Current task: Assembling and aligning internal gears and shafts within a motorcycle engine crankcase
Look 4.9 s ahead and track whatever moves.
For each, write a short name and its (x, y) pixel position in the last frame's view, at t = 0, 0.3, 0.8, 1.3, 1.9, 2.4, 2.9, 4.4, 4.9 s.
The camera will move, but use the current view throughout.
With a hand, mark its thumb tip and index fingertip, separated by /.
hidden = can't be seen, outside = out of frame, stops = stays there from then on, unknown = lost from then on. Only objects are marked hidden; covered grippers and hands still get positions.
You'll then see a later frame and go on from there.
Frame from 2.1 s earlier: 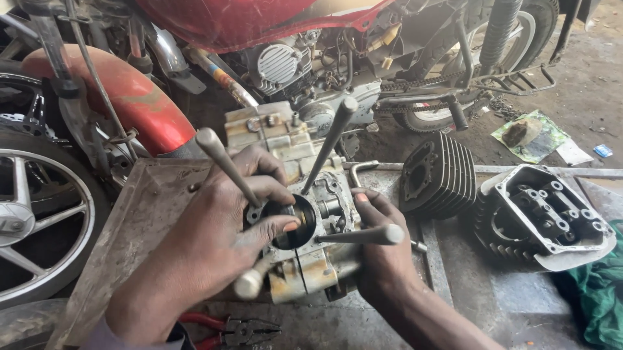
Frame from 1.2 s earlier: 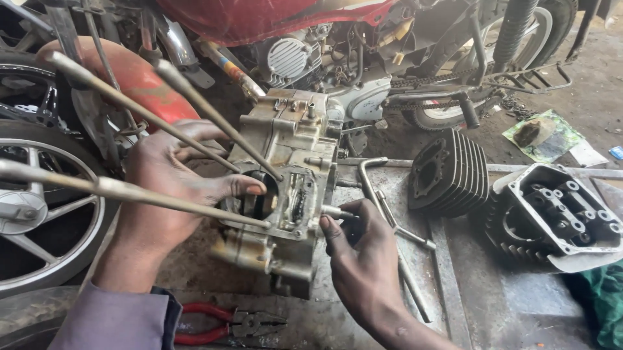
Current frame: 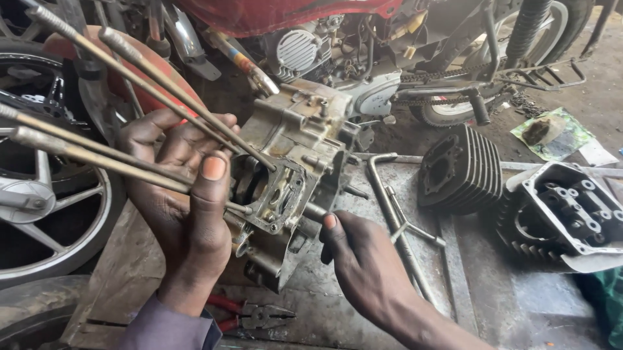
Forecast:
left hand: (217, 164)/(182, 124) (196, 149)/(179, 116) (227, 153)/(196, 115) (238, 147)/(196, 121) (237, 145)/(194, 123) (235, 146)/(193, 126) (236, 146)/(195, 124) (239, 149)/(203, 135) (237, 150)/(200, 138)
right hand: (325, 217)/(311, 239) (316, 229)/(307, 259) (314, 186)/(331, 226) (310, 188)/(308, 216) (312, 188)/(304, 212) (310, 187)/(315, 222) (306, 185)/(335, 227) (318, 207)/(320, 212) (266, 237)/(271, 229)

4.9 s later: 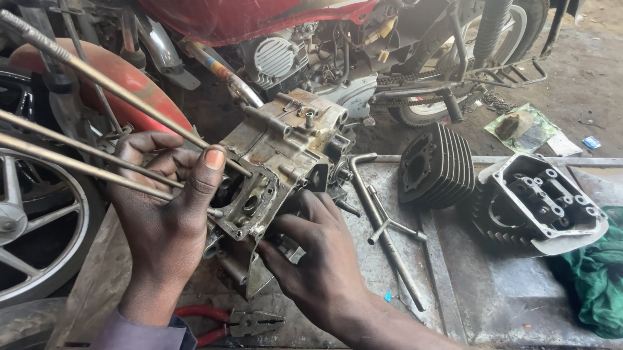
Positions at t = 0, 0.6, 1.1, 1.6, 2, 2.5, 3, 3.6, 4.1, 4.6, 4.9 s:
right hand: (248, 239)/(253, 231) (248, 237)/(242, 227) (243, 241)/(256, 224) (241, 237)/(247, 225) (245, 237)/(262, 232) (250, 236)/(272, 252) (250, 240)/(259, 236) (363, 181)/(356, 185) (343, 174)/(357, 190) (343, 179)/(360, 191) (344, 163)/(362, 200)

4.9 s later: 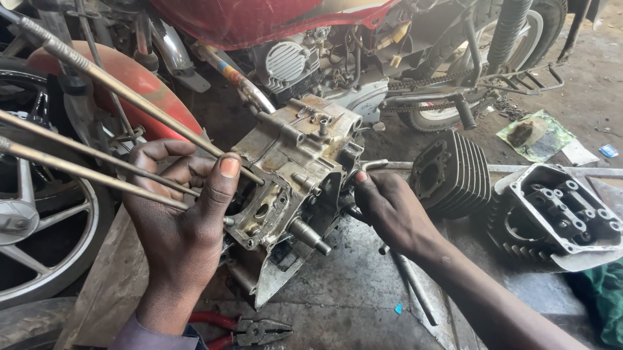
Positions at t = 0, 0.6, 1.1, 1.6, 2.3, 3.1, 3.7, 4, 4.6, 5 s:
right hand: (357, 172)/(374, 209) (356, 177)/(377, 202) (355, 179)/(371, 208) (359, 178)/(377, 210) (356, 178)/(372, 199) (354, 188)/(368, 190) (355, 183)/(372, 196) (358, 185)/(371, 196) (357, 185)/(371, 198) (356, 186)/(372, 193)

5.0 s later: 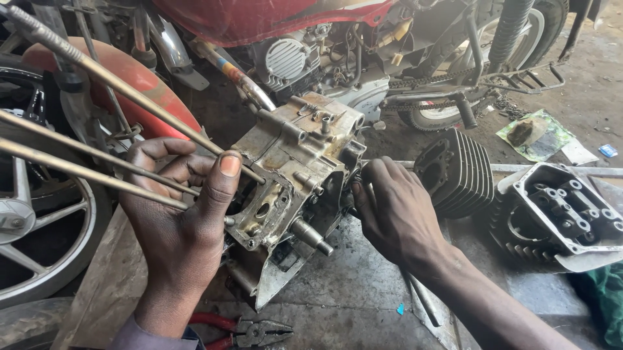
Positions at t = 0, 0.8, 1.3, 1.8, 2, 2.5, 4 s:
right hand: (356, 185)/(372, 192) (357, 179)/(360, 208) (354, 183)/(364, 193) (356, 184)/(371, 194) (355, 184)/(374, 197) (357, 183)/(370, 198) (356, 187)/(371, 194)

